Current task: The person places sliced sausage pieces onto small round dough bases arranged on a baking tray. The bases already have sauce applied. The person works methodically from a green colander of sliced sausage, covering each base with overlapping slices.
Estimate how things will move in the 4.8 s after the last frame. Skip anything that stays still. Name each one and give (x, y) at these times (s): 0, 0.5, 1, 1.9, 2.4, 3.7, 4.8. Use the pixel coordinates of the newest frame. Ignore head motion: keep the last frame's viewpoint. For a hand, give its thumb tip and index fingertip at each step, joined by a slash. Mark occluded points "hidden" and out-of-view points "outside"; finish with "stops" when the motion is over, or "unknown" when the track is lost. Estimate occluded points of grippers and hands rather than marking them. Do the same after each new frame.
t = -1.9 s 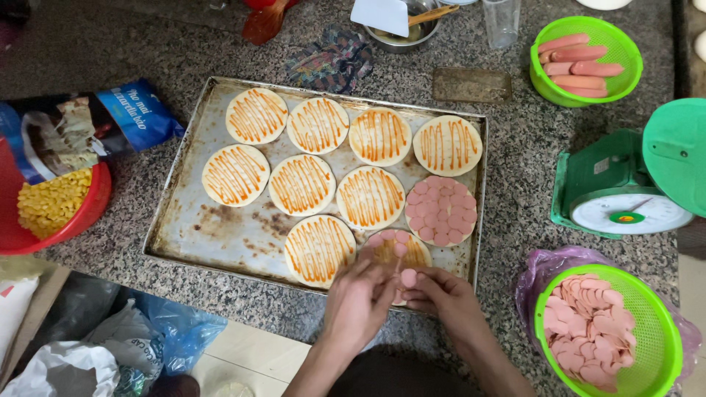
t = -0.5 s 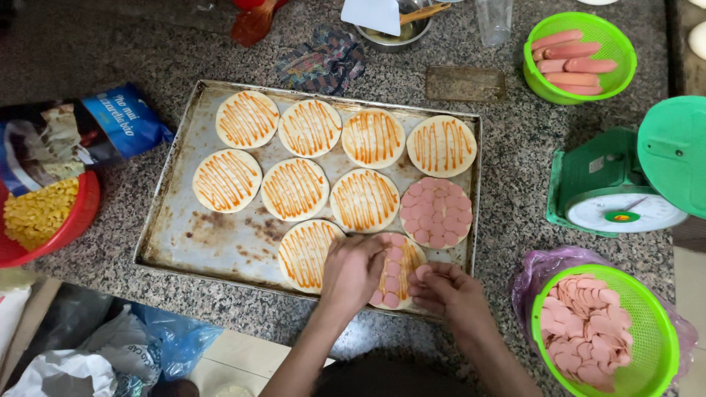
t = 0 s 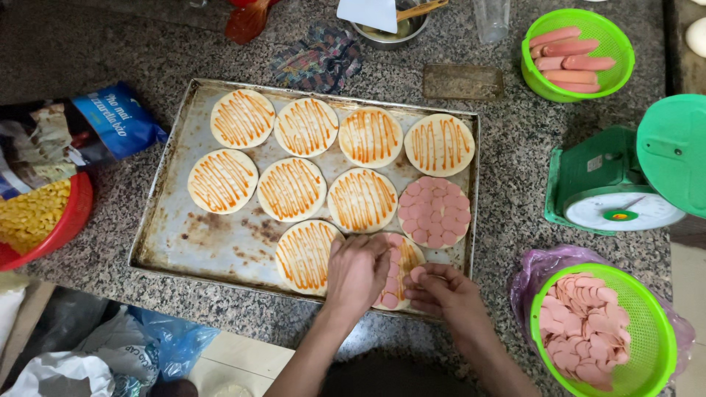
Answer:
handful of sausage slices: hidden hidden hidden hidden hidden (616, 314) (410, 294)
left hand: (385, 254)/(391, 249) (381, 250)/(371, 248) (391, 262)/(396, 265) (379, 264)/(371, 251) (387, 283)/(389, 261) (518, 385)/(511, 379) (398, 290)/(393, 290)
right hand: (421, 278)/(420, 273) (419, 277)/(416, 275) (411, 275)/(399, 275) (427, 273)/(415, 272) (618, 318)/(625, 309) (630, 315)/(628, 307) (419, 288)/(418, 286)

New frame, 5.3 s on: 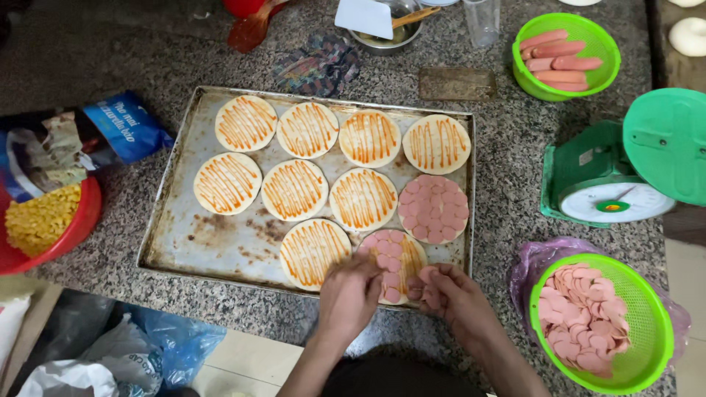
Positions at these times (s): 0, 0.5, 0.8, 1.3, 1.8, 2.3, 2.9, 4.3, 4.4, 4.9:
handful of sausage slices: (427, 282) (426, 282) (431, 274) (465, 263) (468, 255) (433, 261) (425, 270) (418, 270) (419, 271) (407, 274)
left hand: (379, 279)/(385, 275) (405, 279)/(405, 271) (430, 281)/(422, 284) (436, 209)/(438, 213) (443, 197)/(437, 192) (435, 249)/(439, 241) (349, 242)/(339, 262) (353, 255)/(356, 263) (362, 260)/(367, 257) (372, 254)/(373, 260)
right hand: (431, 275)/(428, 275) (428, 270)/(427, 270) (434, 268)/(434, 265) (470, 255)/(467, 255) (470, 248)/(468, 252) (435, 258)/(426, 251) (430, 258)/(422, 262) (421, 258)/(414, 263) (416, 260)/(412, 266) (415, 273)/(408, 271)

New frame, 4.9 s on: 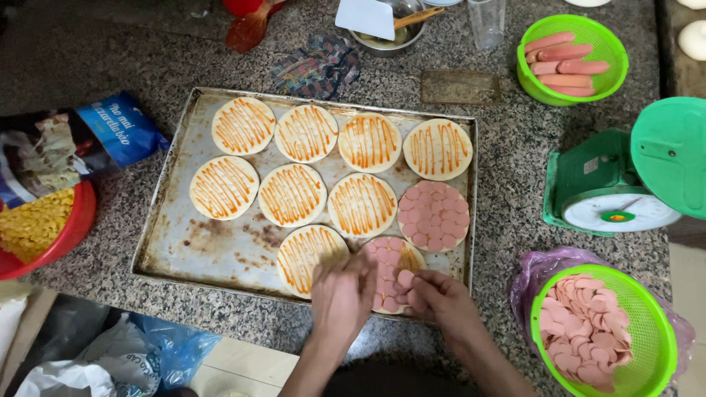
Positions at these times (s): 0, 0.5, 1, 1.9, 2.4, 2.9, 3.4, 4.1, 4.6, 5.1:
handful of sausage slices: (407, 283) (413, 290) (446, 285) (442, 281) (443, 291) (447, 287) (436, 293) (451, 288) (446, 288) (432, 294)
left hand: (371, 265)/(372, 270) (415, 281)/(400, 282) (419, 254)/(413, 263) (413, 246)/(402, 245) (413, 255)/(414, 253) (419, 259)/(415, 260) (438, 288)/(445, 279) (424, 277)/(423, 281) (424, 276)/(416, 262) (440, 293)/(433, 291)
right hand: (415, 283)/(408, 280) (418, 286)/(411, 281) (451, 281)/(445, 279) (445, 276)/(439, 275) (444, 285)/(439, 275) (449, 287)/(446, 274) (438, 293)/(433, 285) (454, 292)/(448, 281) (451, 296)/(445, 289) (436, 298)/(431, 292)

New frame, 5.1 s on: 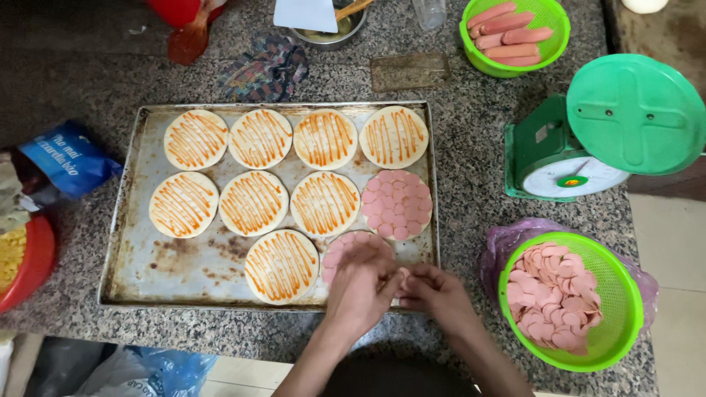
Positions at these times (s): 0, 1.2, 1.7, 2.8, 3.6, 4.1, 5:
left hand: (405, 279)/(400, 277) (391, 280)/(395, 276) (398, 291)/(399, 287) (387, 281)/(391, 272) (371, 252)/(365, 258) (372, 247)/(368, 242) (390, 281)/(378, 287)
right hand: (407, 283)/(403, 278) (411, 284)/(404, 278) (408, 282)/(403, 279) (400, 284)/(401, 278) (421, 273)/(414, 272) (528, 238)/(512, 251) (519, 302)/(525, 270)

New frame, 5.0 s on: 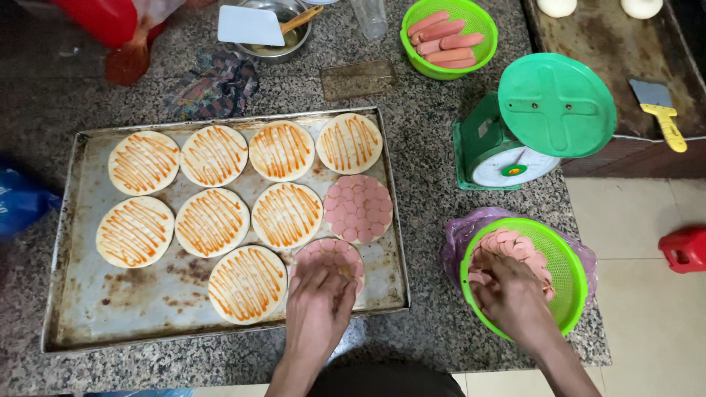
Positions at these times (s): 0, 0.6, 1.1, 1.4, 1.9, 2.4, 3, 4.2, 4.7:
handful of sausage slices: (483, 278) (519, 266) (545, 267) (541, 272) (417, 278) (384, 285) (386, 284) (375, 296) (387, 286)
left hand: (355, 286)/(345, 293) (360, 287)/(356, 286) (365, 292)/(358, 297) (366, 292)/(358, 301) (407, 278)/(405, 258) (375, 291)/(372, 290) (336, 270)/(337, 284) (361, 288)/(359, 292) (339, 284)/(339, 285)
right hand: (479, 289)/(482, 259) (521, 266)/(528, 261) (546, 257)/(538, 256) (552, 254)/(542, 255) (425, 262)/(400, 257) (385, 268)/(366, 271) (387, 279)/(372, 267) (367, 306)/(357, 292) (385, 283)/(377, 277)

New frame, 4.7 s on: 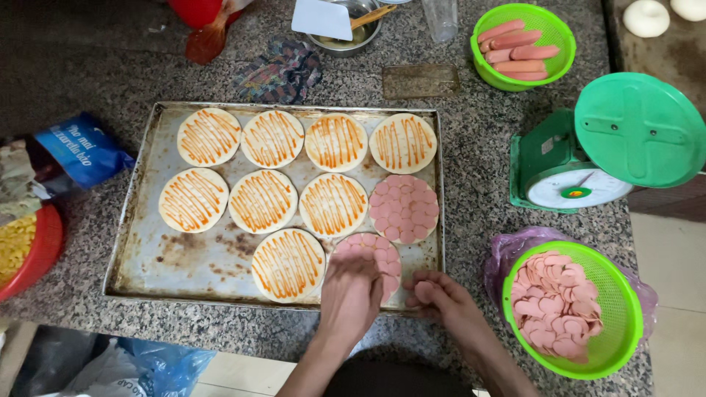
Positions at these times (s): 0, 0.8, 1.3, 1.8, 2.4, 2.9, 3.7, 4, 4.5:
handful of sausage slices: (424, 291) (422, 287) (414, 292) (406, 308) (369, 319) (377, 224) (374, 212) (367, 209) (357, 202)
left hand: (377, 281)/(377, 282) (380, 279)/(375, 257) (394, 287)/(394, 285) (392, 317)/(394, 304) (359, 322)/(365, 319) (295, 196)/(286, 212) (332, 170)/(324, 180) (329, 166)/(324, 180) (346, 192)/(344, 189)
right hand: (423, 288)/(414, 280) (420, 286)/(414, 277) (412, 298)/(405, 282) (402, 314)/(395, 301) (376, 329)/(369, 321) (378, 220)/(375, 213) (376, 210)/(374, 207) (371, 211)/(368, 209) (363, 203)/(361, 204)

